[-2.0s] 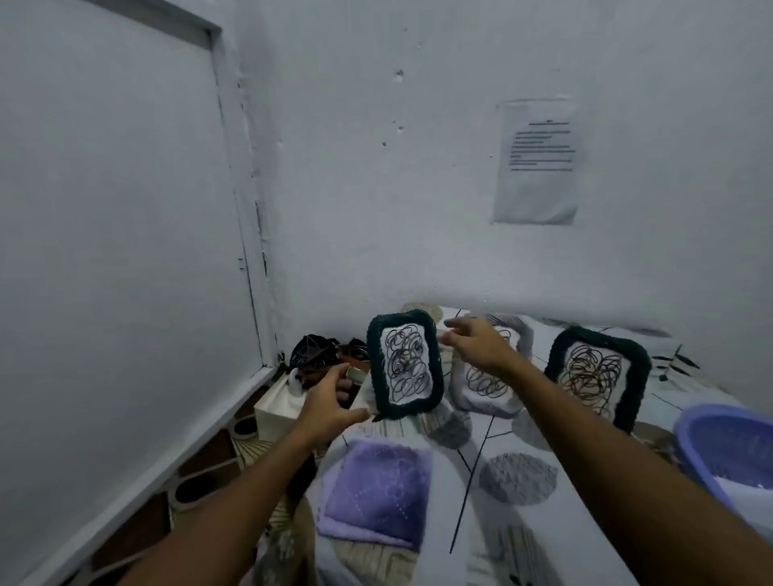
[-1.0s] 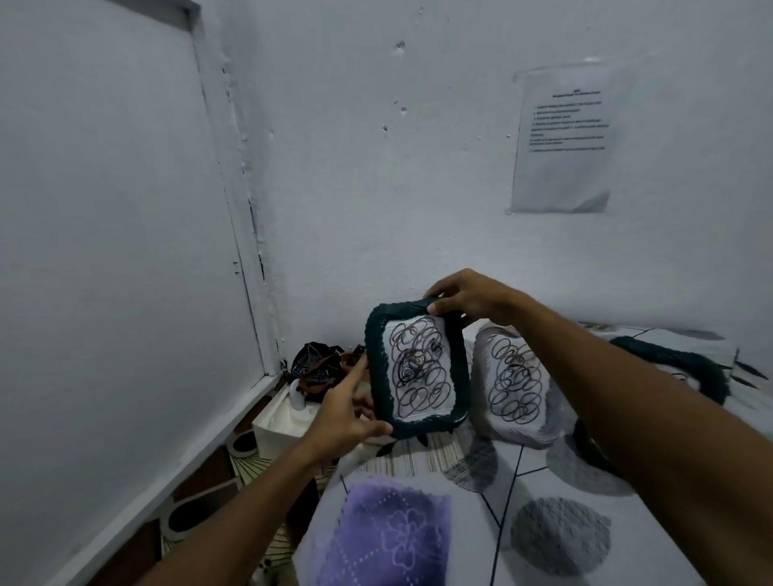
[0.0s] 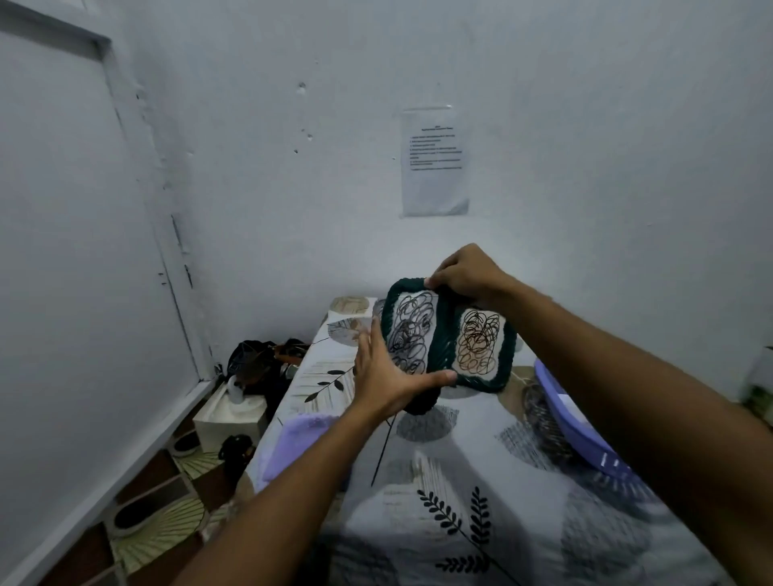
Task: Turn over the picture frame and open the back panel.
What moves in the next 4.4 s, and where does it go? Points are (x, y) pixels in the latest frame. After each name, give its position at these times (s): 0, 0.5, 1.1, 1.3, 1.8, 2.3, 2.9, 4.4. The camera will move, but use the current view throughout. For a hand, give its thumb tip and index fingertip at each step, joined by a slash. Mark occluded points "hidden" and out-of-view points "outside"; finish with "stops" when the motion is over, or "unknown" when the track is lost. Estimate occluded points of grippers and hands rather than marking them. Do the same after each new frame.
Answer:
dark green woven picture frame: (413, 338) (408, 338) (397, 337) (410, 347) (418, 406) (423, 450) stops
brown cardboard back panel: hidden (413, 340) (397, 335) (411, 347) (419, 406) (423, 448) stops
left hand: (452, 373)/(377, 314) (414, 357)/(423, 355) (356, 342)/(424, 342) (352, 321)/(369, 326) (375, 389)/(381, 387) (380, 433)/(379, 438) (400, 407)/(386, 411) (414, 450)/(393, 419)
right hand: (425, 285)/(431, 288) (448, 258)/(449, 281) (437, 306)/(431, 307) (450, 313)/(447, 315) (455, 375)/(459, 375) (448, 417)/(460, 418) (434, 407)/(448, 414) (426, 443)/(455, 434)

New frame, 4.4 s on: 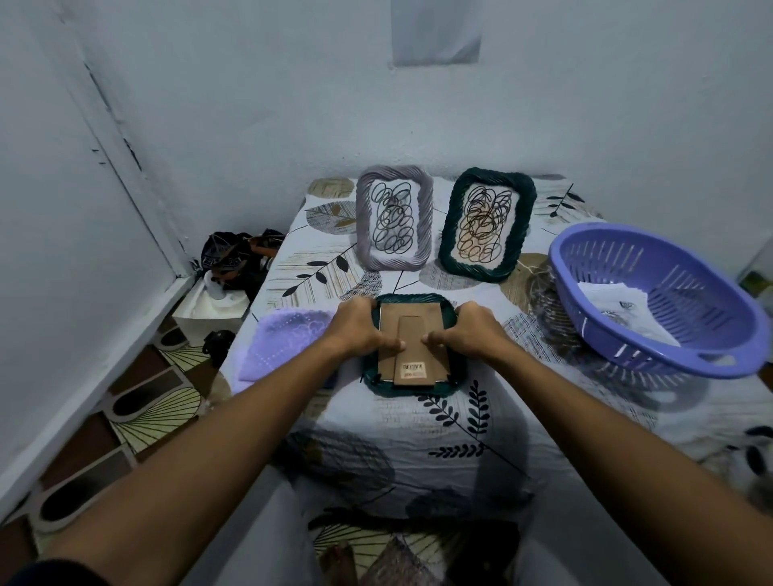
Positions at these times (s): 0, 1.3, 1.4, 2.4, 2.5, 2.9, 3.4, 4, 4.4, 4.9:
brown cardboard back panel: (412, 342) (414, 399) (414, 400) (413, 359) (412, 355) (408, 349) (401, 352) (401, 347) (409, 333) (418, 321)
left hand: (406, 346)/(382, 313) (380, 382)/(368, 373) (379, 380)/(368, 372) (375, 326)/(379, 323) (367, 332)/(367, 317) (362, 333)/(361, 324) (375, 339)/(378, 306) (375, 377)/(372, 313) (378, 340)/(382, 302) (395, 316)/(400, 301)
right hand: (420, 338)/(452, 327) (444, 379)/(457, 372) (447, 379)/(456, 373) (446, 327)/(439, 329) (436, 330)/(434, 331) (415, 342)/(424, 335) (412, 340)/(416, 335) (416, 332)/(419, 326) (436, 319)/(438, 317) (433, 307)/(432, 306)

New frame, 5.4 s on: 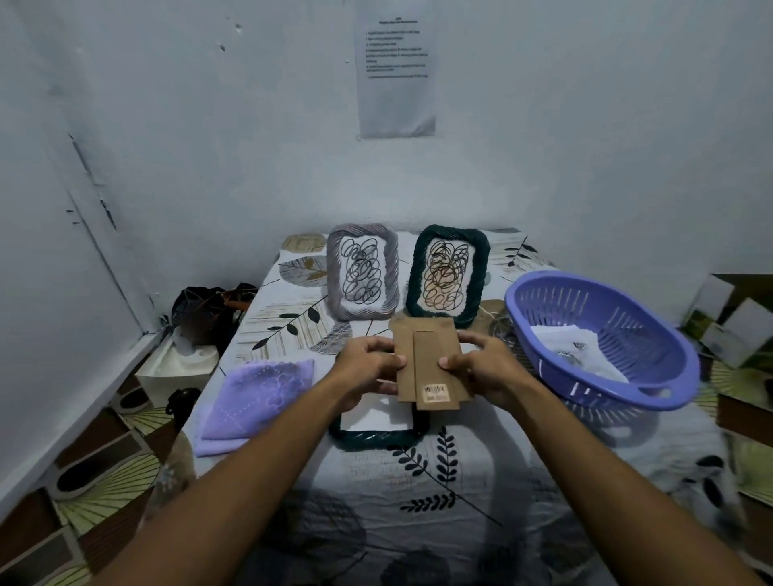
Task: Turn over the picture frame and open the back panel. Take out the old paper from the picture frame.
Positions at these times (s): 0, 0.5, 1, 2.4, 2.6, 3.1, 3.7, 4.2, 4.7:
dark green woven picture frame: (380, 408) (382, 394) (379, 393) (374, 396) (374, 395) (375, 397) (382, 390) stops
brown cardboard back panel: (429, 361) (464, 391) (461, 396) (470, 401) stops
white paper with black scribbles: (377, 414) (377, 414) (377, 414) (374, 389) (375, 389) (383, 378) (460, 343) (494, 355) (534, 368)
purple plastic basket: (600, 342) (600, 342) (600, 342) (600, 342) (600, 342) (600, 342) (600, 342) (613, 338) (622, 334)
left hand: (404, 360)/(404, 350) (433, 436)/(432, 364) (431, 434)/(425, 364) (352, 442)/(351, 370) (353, 443)/(350, 372) (360, 426)/(351, 370) (425, 357)/(415, 336) (470, 352)/(469, 332) (501, 365)/(496, 349)
right hand: (441, 366)/(446, 334) (474, 387)/(484, 356) (468, 395)/(487, 386) (395, 381)/(406, 378) (400, 383)/(410, 381) (417, 371)/(415, 368) (482, 338)/(480, 333) (556, 358)/(550, 354) (555, 340)/(555, 330)

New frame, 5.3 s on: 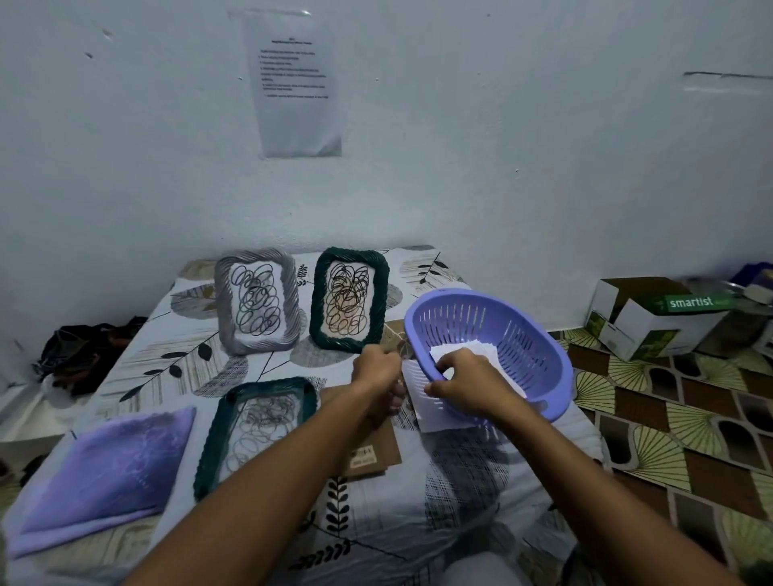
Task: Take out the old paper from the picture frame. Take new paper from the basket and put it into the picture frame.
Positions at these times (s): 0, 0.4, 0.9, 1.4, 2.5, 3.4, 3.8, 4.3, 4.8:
white paper with a small gray drawing: (481, 364) (470, 370) (468, 371) (465, 366) (390, 305) (250, 419) (251, 434) stops
left hand: (393, 359)/(405, 364) (422, 346)/(413, 357) (423, 345)/(409, 358) (421, 344)/(407, 356) (382, 284)/(384, 284) (220, 417)/(207, 383) (238, 466)/(248, 410) (237, 475)/(246, 403) (234, 483)/(248, 400)
right hand: (422, 382)/(433, 381) (486, 384)/(503, 361) (501, 394)/(512, 359) (503, 385)/(511, 372) (391, 302)/(386, 304) (279, 419)/(278, 385) (275, 427)/(276, 392) (278, 468)/(290, 399) (280, 464)/(288, 397)

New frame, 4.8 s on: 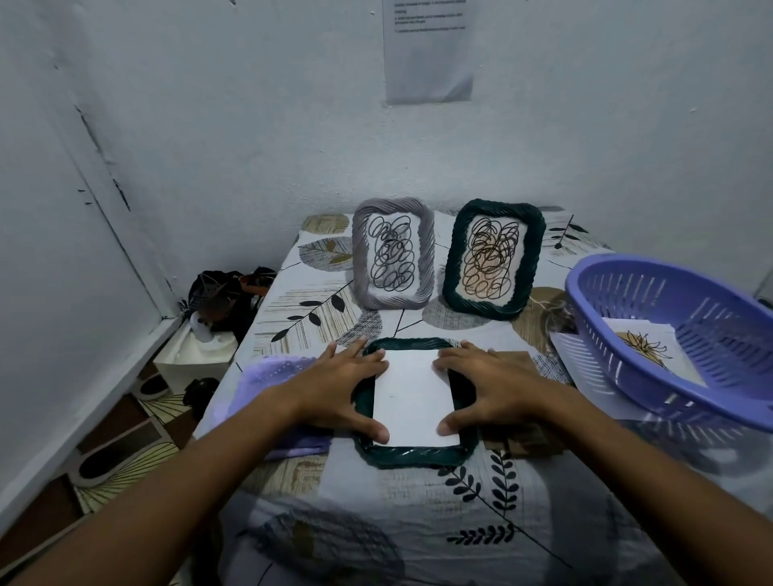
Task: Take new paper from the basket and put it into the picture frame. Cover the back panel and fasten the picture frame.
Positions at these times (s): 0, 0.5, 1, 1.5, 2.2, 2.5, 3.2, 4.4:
brown cardboard back panel: (519, 408) (519, 408) (513, 402) (517, 399) (494, 365) (433, 377) (418, 377) (415, 381)
left hand: (390, 438)/(390, 356) (392, 442)/(391, 357) (463, 434)/(457, 363) (521, 443)/(500, 340) (414, 419)/(406, 361) (383, 436)/(390, 378) (381, 438)/(391, 376) (377, 411)/(386, 371)
right hand: (436, 427)/(432, 358) (439, 433)/(429, 359) (513, 361)/(517, 345) (535, 383)/(533, 361) (507, 372)/(494, 348) (447, 386)/(434, 367) (427, 384)/(417, 369) (448, 364)/(442, 362)

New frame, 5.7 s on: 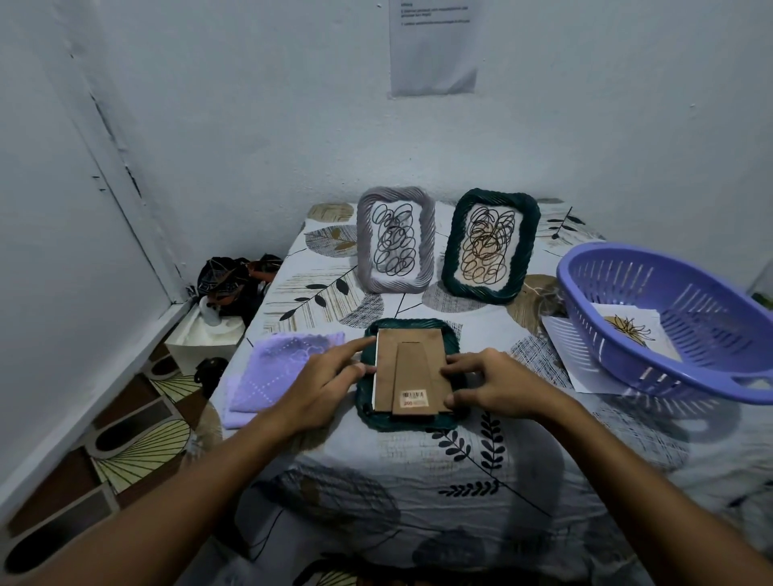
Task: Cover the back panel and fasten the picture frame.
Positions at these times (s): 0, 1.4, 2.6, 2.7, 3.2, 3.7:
left hand: (360, 364)/(375, 334) (372, 355)/(375, 343) (375, 329)/(383, 321) stops
right hand: (445, 400)/(437, 362) (444, 378)/(442, 362) (448, 330)/(437, 324) (447, 330)/(436, 324) (444, 327)/(437, 325) (443, 325)/(437, 325)

